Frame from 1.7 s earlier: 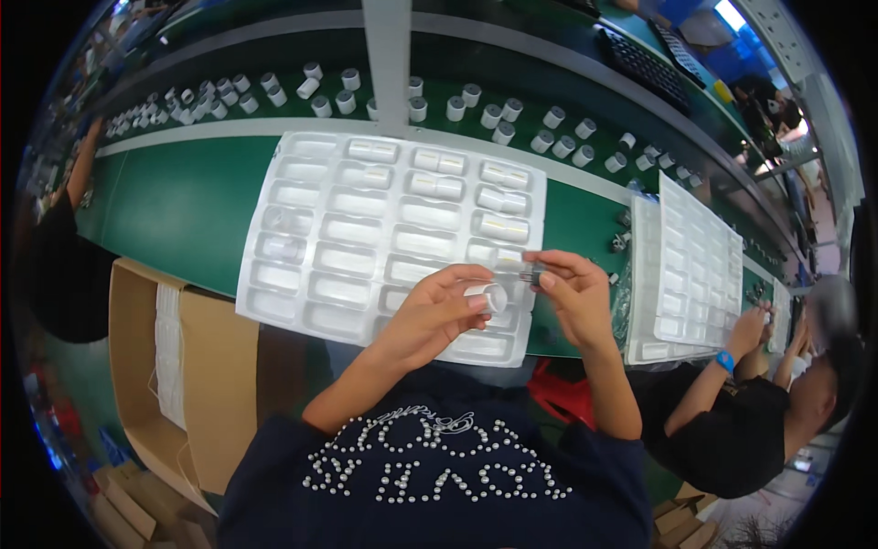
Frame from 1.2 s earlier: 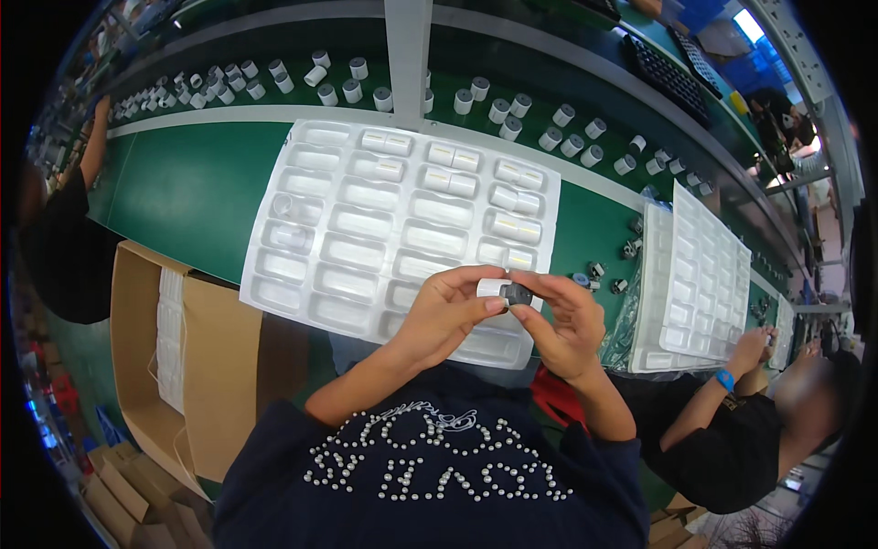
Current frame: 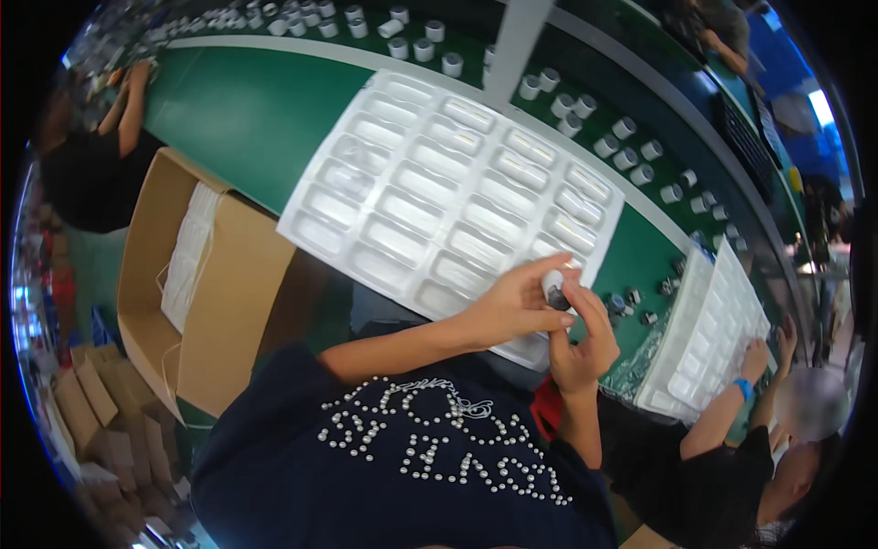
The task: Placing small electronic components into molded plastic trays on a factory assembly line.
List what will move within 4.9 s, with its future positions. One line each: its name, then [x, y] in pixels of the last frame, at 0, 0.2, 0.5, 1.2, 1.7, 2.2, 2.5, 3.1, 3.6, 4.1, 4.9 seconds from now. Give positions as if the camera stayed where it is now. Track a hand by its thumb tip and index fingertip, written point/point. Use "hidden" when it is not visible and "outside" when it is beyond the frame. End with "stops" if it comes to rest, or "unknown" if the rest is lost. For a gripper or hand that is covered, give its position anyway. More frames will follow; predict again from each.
white cylindrical shell: [553, 283] [549, 275] [669, 197] hidden hidden hidden hidden hidden hidden hidden hidden
gray electronic plug insert: [558, 298] [551, 284] [671, 202] hidden hidden hidden hidden hidden hidden hidden hidden
white cylindrical shell: hidden hidden hidden hidden [554, 262] [538, 258] [548, 275] [551, 276] [542, 270] [541, 287] hidden
gray electronic plug insert: hidden hidden hidden hidden hidden [593, 271] [600, 276] [576, 279] [563, 284] [556, 298] hidden
left hand: [562, 311]/[575, 266] [561, 301]/[576, 263] [572, 255]/[584, 218] [560, 273]/[568, 251] [547, 265]/[566, 245] [535, 270]/[555, 243] [544, 288]/[561, 254] [545, 280]/[560, 260] [546, 280]/[557, 250] [548, 310]/[564, 262] [554, 236]/[569, 211]
right hand: [555, 309]/[574, 288] [550, 306]/[564, 282] [660, 203]/[674, 187] [679, 221]/[692, 203] [661, 236]/[665, 228] [608, 277]/[592, 240] [593, 278]/[594, 256] [578, 286]/[582, 260] [552, 296]/[564, 268] [551, 307]/[561, 278] [623, 279]/[636, 256]

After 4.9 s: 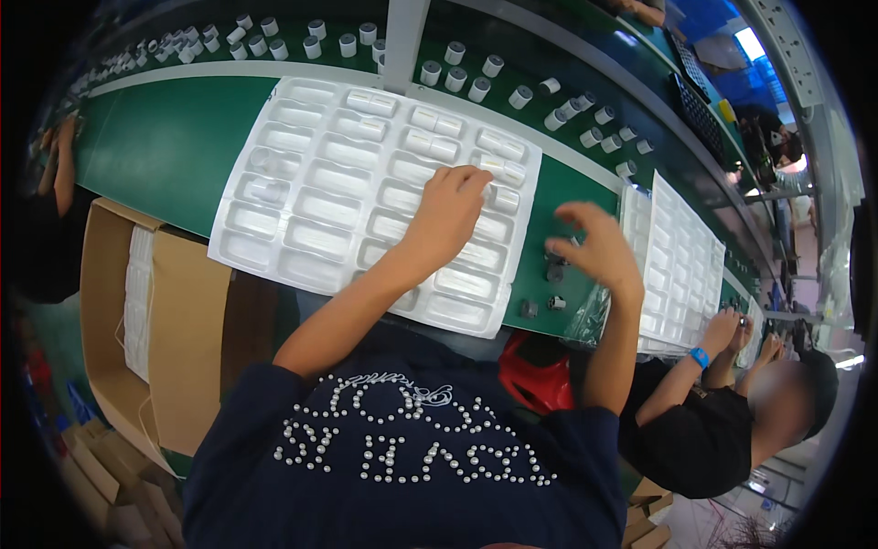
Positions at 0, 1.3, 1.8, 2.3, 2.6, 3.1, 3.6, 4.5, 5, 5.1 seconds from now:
white cylindrical shell: [483, 192] [489, 242] [521, 183] [619, 154] hidden hidden hidden hidden hidden hidden
gray electronic plug insert: hidden [513, 250] [536, 186] [620, 150] hidden hidden hidden hidden hidden hidden
white cylindrical shell: [483, 165] [483, 165] [485, 166] [488, 166] [490, 166] [488, 216] [512, 255] [618, 139] hidden hidden
gray electronic plug insert: hidden [546, 196] [546, 196] [546, 196] [554, 202] [570, 214] [552, 264] [628, 142] hidden hidden
left hand: [478, 203]/[489, 175] [494, 252]/[506, 224] [523, 216]/[522, 183] [485, 185]/[497, 163] [481, 185]/[492, 161] [485, 209]/[502, 192] [502, 253]/[518, 233] [467, 179]/[466, 139] [434, 161]/[436, 139] [439, 161]/[438, 142]
right hand: [559, 231]/[568, 206] [513, 270]/[524, 242] [539, 197]/[550, 173] [617, 156]/[630, 143] [540, 210]/[538, 186] [577, 212]/[569, 201] [546, 284]/[573, 228] [610, 144]/[625, 136] [609, 199]/[619, 181] [596, 218]/[603, 212]

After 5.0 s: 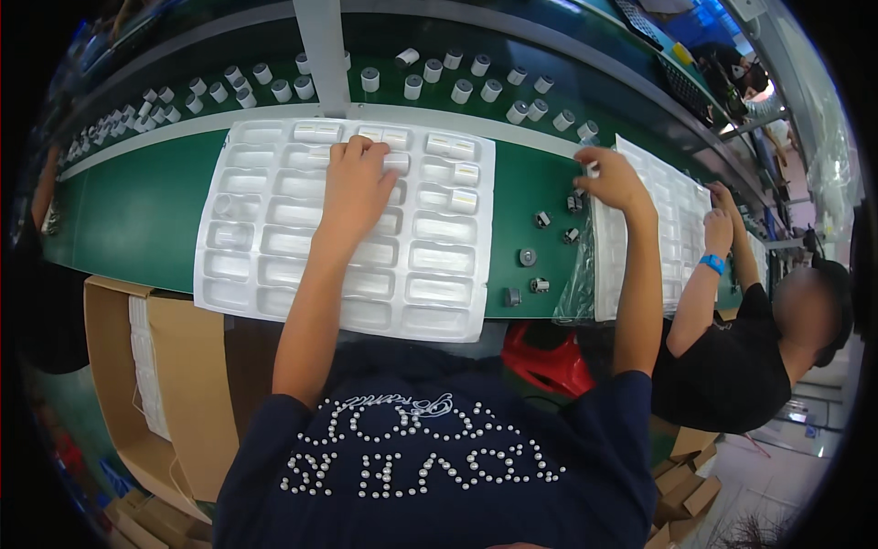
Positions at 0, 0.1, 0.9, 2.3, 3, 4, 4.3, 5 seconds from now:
white cylindrical shell: [397, 162] [395, 160] [462, 230] [454, 250] hidden hidden hidden hidden
gray electronic plug insert: hidden [571, 199] [528, 197] [456, 253] hidden hidden hidden hidden
white cylindrical shell: [368, 160] [368, 160] [368, 160] hidden hidden hidden [362, 145] [345, 186]
left hand: [391, 173]/[387, 150] [395, 172]/[389, 153] [452, 229]/[469, 202] [423, 245]/[449, 220] [466, 284]/[470, 254] [390, 143]/[381, 120] [402, 149]/[393, 129] [396, 165]/[401, 148]
right hand: [578, 170]/[584, 150] [569, 193]/[576, 185] [544, 185]/[520, 172] [454, 277]/[464, 240] [456, 298]/[456, 277] [522, 212]/[526, 180] [523, 245]/[522, 219] [559, 220]/[550, 194]

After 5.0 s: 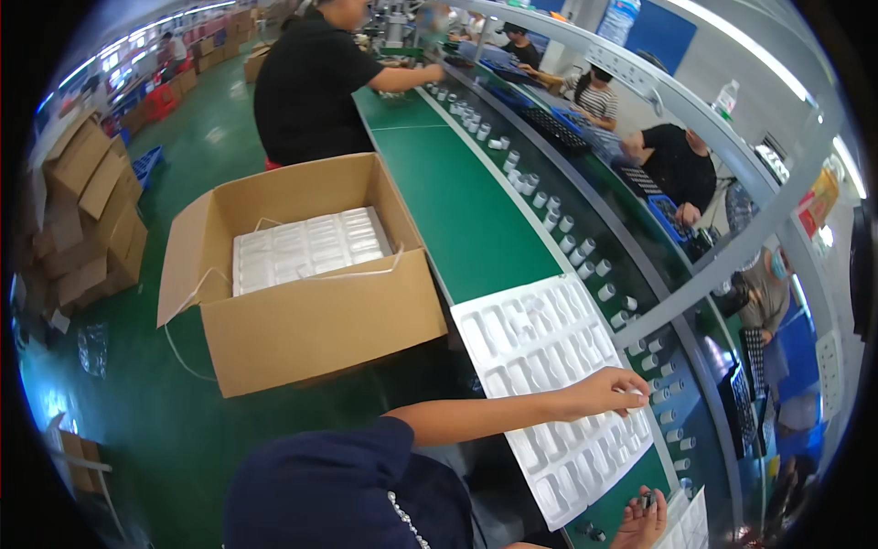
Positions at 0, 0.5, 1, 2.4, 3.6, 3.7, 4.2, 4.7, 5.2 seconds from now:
white cylindrical shell: [637, 394] [583, 484] [582, 497] [588, 501] [688, 448] hidden hidden hidden hidden
gray electronic plug insert: [646, 501] [592, 508] [596, 524] [590, 507] [694, 447] hidden hidden hidden hidden
gray electronic plug insert: hidden hidden hidden hidden [632, 501] [632, 501] [636, 488] [639, 467] [633, 469]
left hand: [639, 406]/[643, 401] [586, 482]/[602, 475] [581, 499]/[593, 491] [583, 521]/[604, 497] [609, 459]/[622, 447] [610, 459]/[622, 448] [633, 460]/[646, 447] [648, 432]/[654, 433] [647, 430]/[647, 439]
right hand: [651, 502]/[657, 487] [608, 516]/[601, 498] [590, 518]/[608, 512] [580, 511]/[602, 506] [685, 452]/[691, 452] [661, 473]/[668, 472] [633, 494]/[641, 484] [648, 473]/[640, 458] [641, 472]/[636, 460]

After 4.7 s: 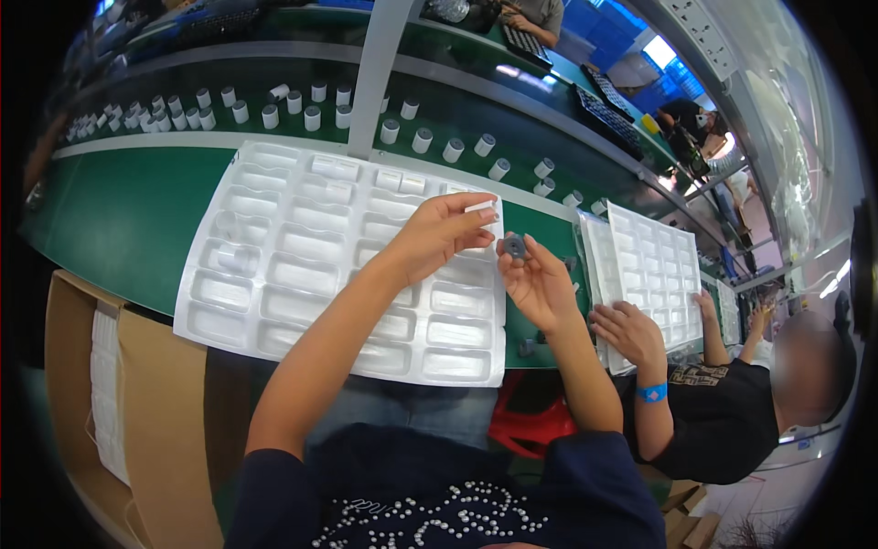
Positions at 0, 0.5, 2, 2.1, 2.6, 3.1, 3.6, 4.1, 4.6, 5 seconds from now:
white cylindrical shell: [481, 215] [483, 221] [498, 240] [504, 235] [490, 242] [513, 187] [520, 155] hidden hidden hidden
gray electronic plug insert: [514, 246] [511, 252] [512, 242] [518, 240] [499, 244] [522, 187] [527, 153] hidden hidden hidden
white cylindrical shell: hidden hidden hidden hidden hidden hidden hidden [458, 196] [457, 178] [475, 196]
gray electronic plug insert: hidden hidden hidden hidden hidden hidden hidden hidden [558, 171] [526, 190]
left hand: [484, 209]/[494, 199] [482, 207]/[492, 212] [499, 223]/[509, 232] [499, 220]/[510, 228] [514, 250]/[520, 242] [490, 232]/[486, 199] [479, 248]/[473, 206] [449, 211]/[465, 191] [459, 189]/[456, 163] [471, 189]/[482, 182]
right hand: [532, 241]/[507, 232] [523, 245]/[505, 236] [513, 260]/[519, 233] [515, 257]/[523, 231] [503, 261]/[509, 228] [516, 195]/[527, 166] [528, 151]/[539, 143] [563, 192]/[558, 174] [565, 172]/[559, 161] [536, 198]/[536, 177]

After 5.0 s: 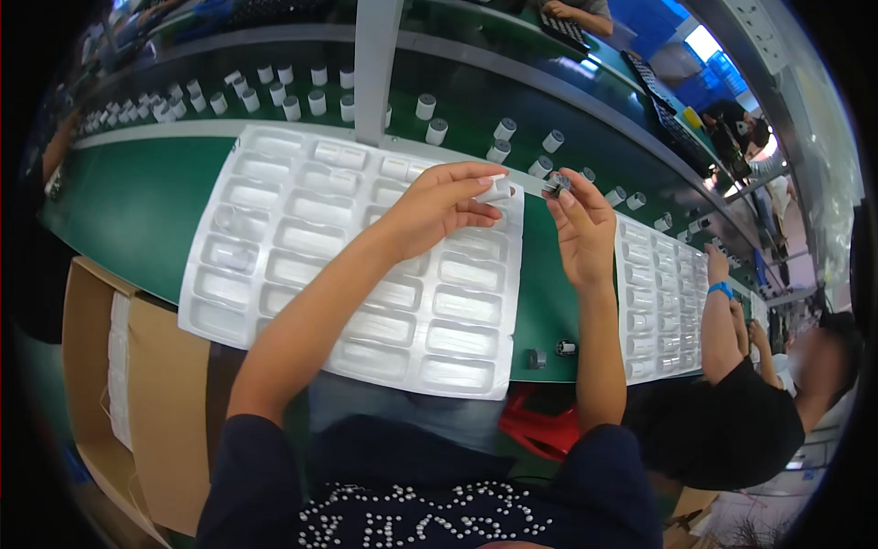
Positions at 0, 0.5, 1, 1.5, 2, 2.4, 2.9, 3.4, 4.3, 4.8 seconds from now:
white cylindrical shell: [495, 188] [504, 202] [500, 209] [521, 200] [556, 180] [593, 130] hidden hidden hidden hidden
gray electronic plug insert: [556, 184] [527, 205] [515, 223] [527, 206] [555, 186] [601, 126] hidden hidden hidden hidden
white cylindrical shell: [499, 218] [499, 218] [499, 218] [499, 218] [499, 218] [497, 217] [495, 217] [493, 217] [522, 198] [518, 198]
gray electronic plug insert: [535, 360] [535, 360] [535, 360] [535, 360] [538, 353] [552, 274] [506, 165] [579, 179] [566, 186] [539, 199]
left hand: [489, 181]/[505, 172] [505, 194]/[514, 195] [515, 212]/[521, 204] [534, 257]/[542, 201] [526, 363]/[538, 342] [545, 295]/[553, 269] [518, 188]/[507, 162] [501, 227]/[501, 198] [516, 195]/[524, 187] [516, 192]/[530, 188]
right hand: [567, 194]/[568, 170] [531, 226]/[541, 196] [518, 239]/[529, 211] [519, 223]/[532, 192] [545, 193]/[560, 173] [588, 130]/[602, 122] [554, 166]/[552, 147] [591, 176]/[569, 160] [581, 181]/[558, 169] [533, 213]/[537, 184]

